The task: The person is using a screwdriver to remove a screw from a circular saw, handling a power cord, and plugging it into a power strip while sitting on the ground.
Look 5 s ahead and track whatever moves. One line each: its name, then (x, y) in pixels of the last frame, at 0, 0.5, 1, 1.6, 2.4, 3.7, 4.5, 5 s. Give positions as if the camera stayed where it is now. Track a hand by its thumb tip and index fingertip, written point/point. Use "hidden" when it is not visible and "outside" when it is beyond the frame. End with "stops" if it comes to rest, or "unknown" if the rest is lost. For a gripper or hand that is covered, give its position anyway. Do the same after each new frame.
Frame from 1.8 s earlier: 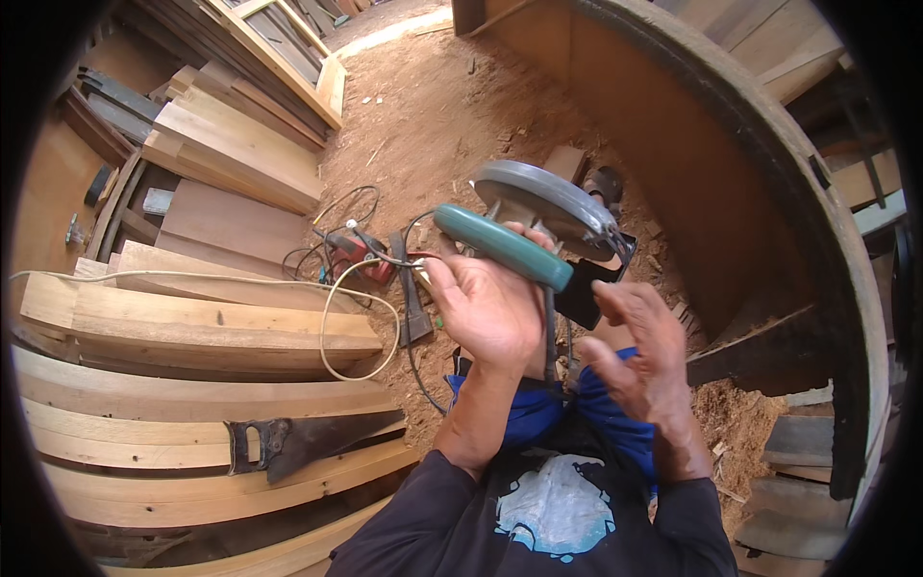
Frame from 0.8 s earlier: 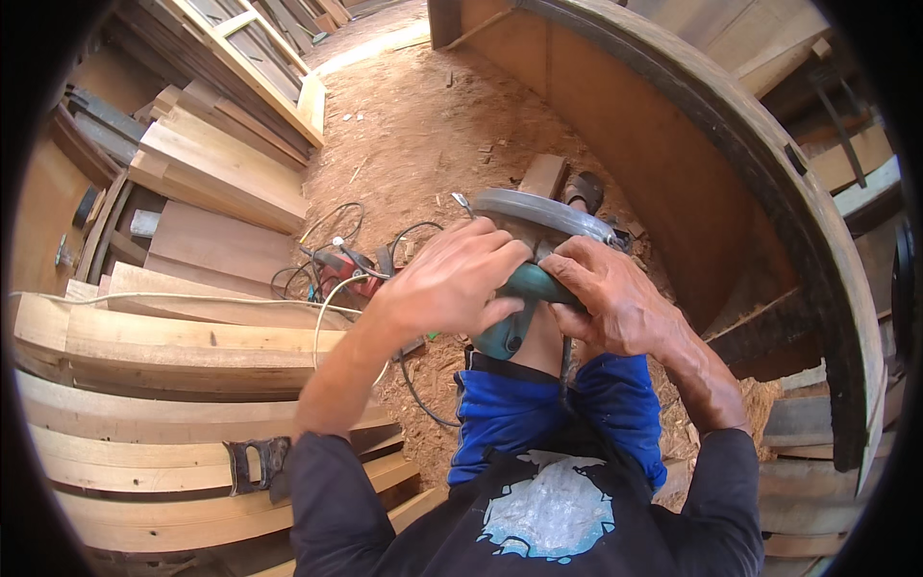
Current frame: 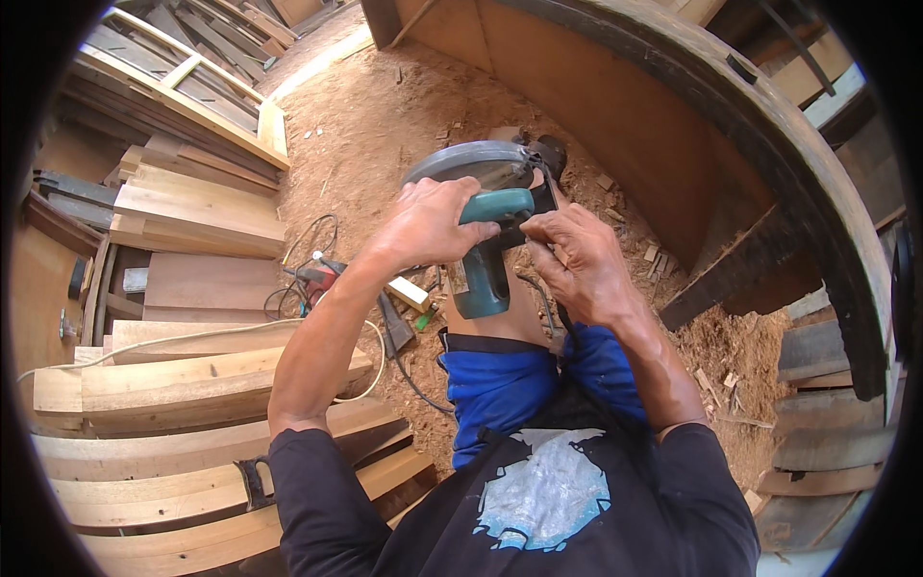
left hand: (494, 230)/(470, 206) (505, 226)/(481, 207) (510, 229)/(486, 208) (510, 231)/(486, 213) (513, 230)/(488, 211) (503, 233)/(492, 201) (512, 235)/(511, 196) (503, 231)/(512, 197)
right hand: (539, 244)/(534, 229) (530, 229)/(530, 217) (537, 234)/(535, 224) (539, 231)/(539, 221) (541, 230)/(549, 224) (526, 228)/(529, 190) (515, 233)/(517, 191) (531, 234)/(534, 223)

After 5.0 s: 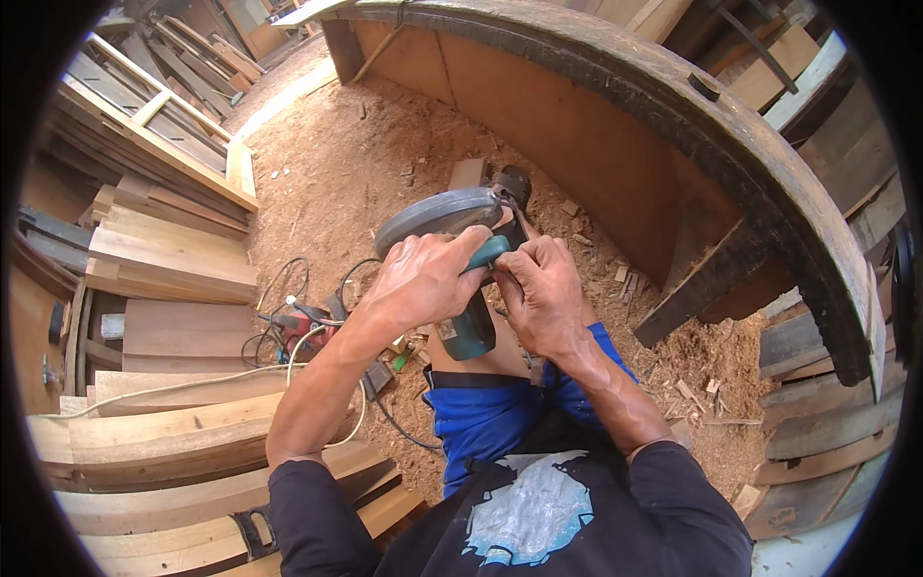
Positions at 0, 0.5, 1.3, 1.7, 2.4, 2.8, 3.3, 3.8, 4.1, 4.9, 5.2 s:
teal circular saw with black cord: (456, 260) (460, 260) (364, 294) (344, 318) (335, 327) (324, 333) (330, 323) (327, 322) (318, 333) (326, 320) (345, 308)
screwdriver with red and purple handle: hidden hidden hidden (507, 374) (507, 374) (507, 374) (507, 374) (507, 374) (521, 399) (540, 388) (545, 357)
left hand: (473, 274)/(480, 239) (470, 273)/(476, 239) (374, 322)/(361, 282) (356, 347)/(334, 310) (328, 352)/(312, 321) (316, 364)/(296, 335) (325, 351)/(303, 325) (335, 350)/(310, 323) (331, 356)/(308, 329) (336, 316)/(322, 297) (351, 305)/(337, 287)
right hand: (500, 275)/(503, 264) (496, 275)/(498, 266) (425, 300)/(418, 281) (528, 275)/(529, 277) (619, 247)/(615, 251) (595, 310)/(596, 310) (601, 312)/(599, 306) (594, 258)/(595, 258) (553, 401)/(554, 399) (590, 387)/(576, 381) (600, 382)/(581, 349)

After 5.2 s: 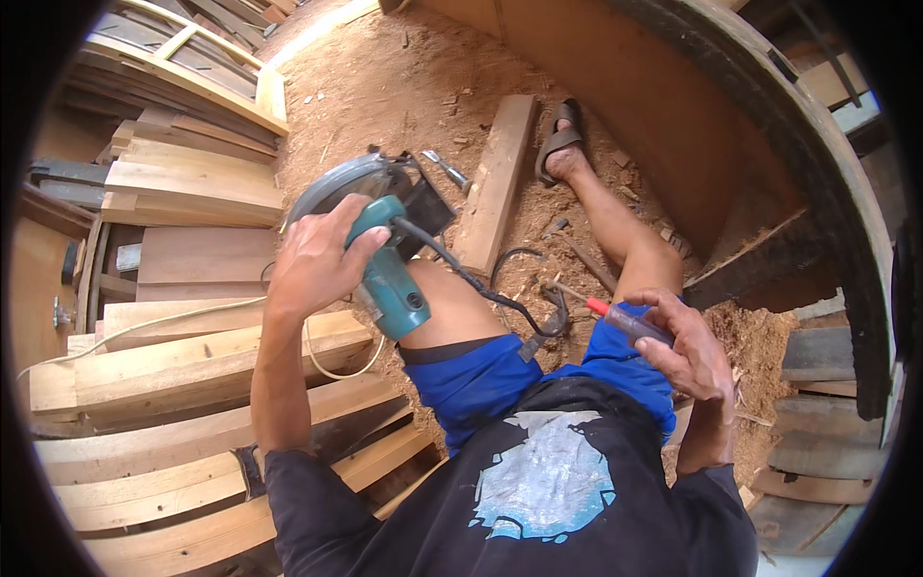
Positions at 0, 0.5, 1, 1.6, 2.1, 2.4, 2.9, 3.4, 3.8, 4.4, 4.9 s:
teal circular saw with black cord: (375, 231) (397, 218) (398, 219) (396, 220) (394, 220) (393, 221) (396, 222) (398, 219) stops
screwdriver with red and purple handle: (607, 312) (474, 270) (473, 264) (470, 265) (463, 270) (466, 275) (467, 276) (471, 273) (483, 268) stops
left hand: (382, 228)/(369, 207) (412, 217)/(406, 188) (411, 212)/(405, 185) (409, 214)/(403, 186) (405, 226)/(399, 191) (407, 227)/(398, 190) (410, 224)/(400, 184) (411, 222)/(404, 183) (418, 222)/(426, 172) (416, 210)/(414, 170) (423, 213)/(415, 176)
right hand: (640, 348)/(626, 308) (519, 320)/(488, 273) (517, 312)/(491, 262) (515, 309)/(488, 265) (495, 309)/(487, 273) (502, 296)/(496, 287) (500, 293)/(493, 285) (515, 282)/(491, 273) (525, 262)/(499, 278) (523, 288)/(512, 270) (516, 293)/(512, 259)

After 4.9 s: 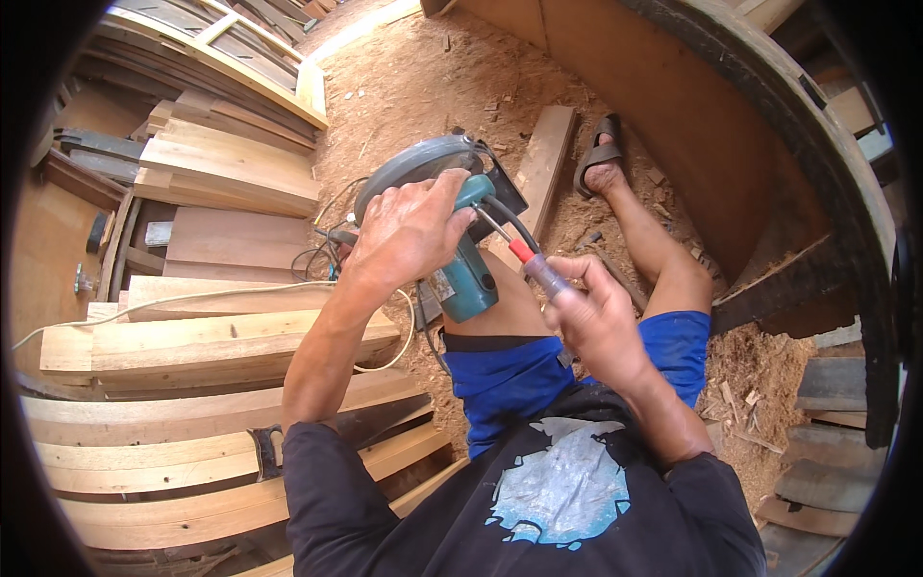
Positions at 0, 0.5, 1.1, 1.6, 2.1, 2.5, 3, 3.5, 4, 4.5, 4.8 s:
right hand: (554, 296)/(551, 263) (566, 283)/(551, 265) (611, 242)/(566, 262) (579, 272)/(563, 257) (575, 265)/(545, 269) (576, 278)/(550, 259) (562, 279)/(545, 276) (578, 270)/(546, 267) (557, 301)/(549, 269) (585, 264)/(552, 274) (552, 307)/(554, 256)

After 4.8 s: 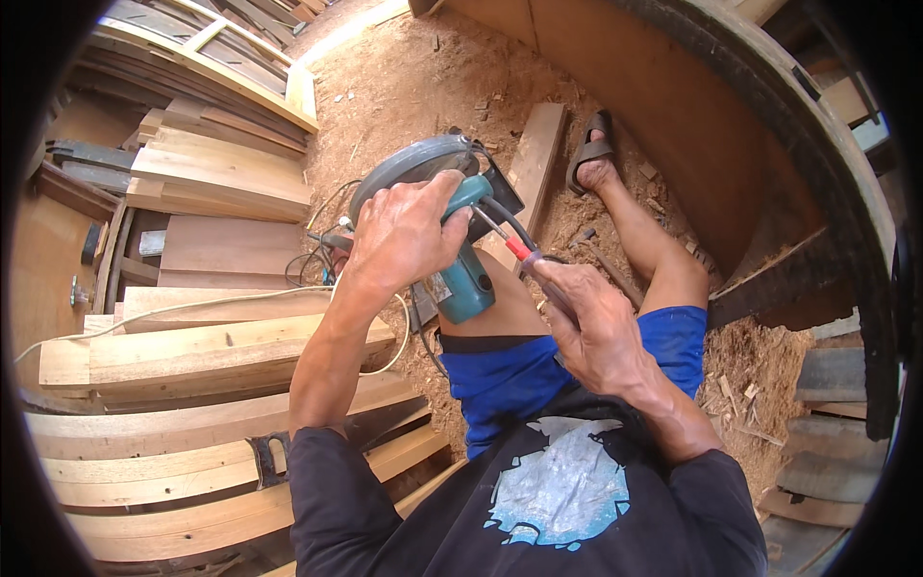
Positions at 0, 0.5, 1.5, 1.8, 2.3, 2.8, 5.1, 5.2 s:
right hand: (547, 308)/(547, 257) (542, 303)/(538, 263) (549, 306)/(552, 247) (560, 318)/(554, 271) (560, 308)/(554, 260) (555, 310)/(548, 266) (539, 291)/(544, 249) (540, 292)/(540, 252)

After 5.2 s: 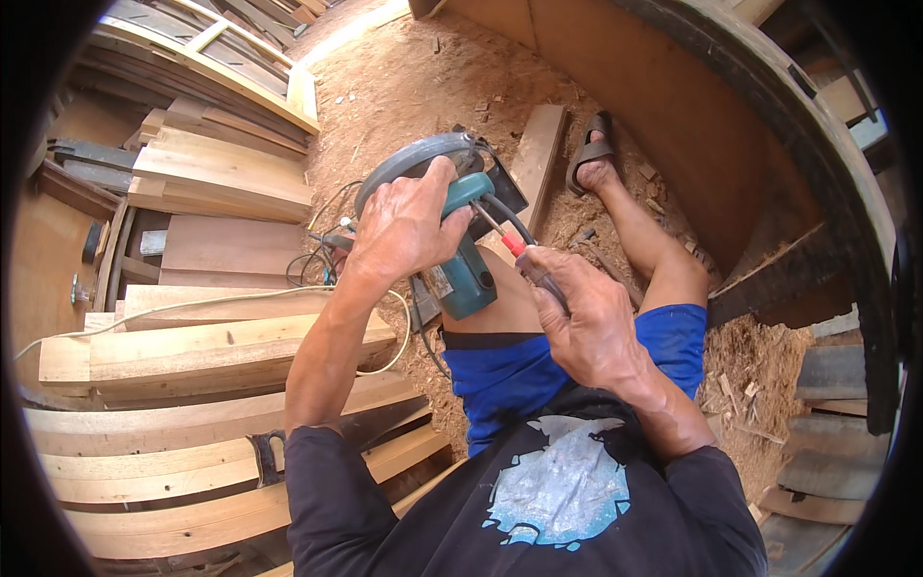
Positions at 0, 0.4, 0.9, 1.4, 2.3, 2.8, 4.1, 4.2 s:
teal circular saw with black cord: (446, 209) (447, 207) (448, 211) (439, 222) (446, 229) (456, 238) (458, 216) (460, 216)
screwdriver with red and purple handle: (522, 252) (519, 254) (526, 256) (572, 269) hidden hidden hidden hidden
left hand: (461, 212)/(443, 181) (458, 216)/(442, 182) (466, 213)/(448, 184) (441, 220)/(456, 192) (371, 203)/(408, 194) (447, 246)/(417, 237) (457, 217)/(440, 186) (458, 217)/(440, 186)
right hand: (542, 287)/(541, 248) (542, 281)/(527, 257) (541, 286)/(545, 253) (594, 285)/(582, 265) (478, 233)/(470, 206) (448, 266)/(475, 250) (474, 229)/(473, 189) (474, 228)/(474, 189)

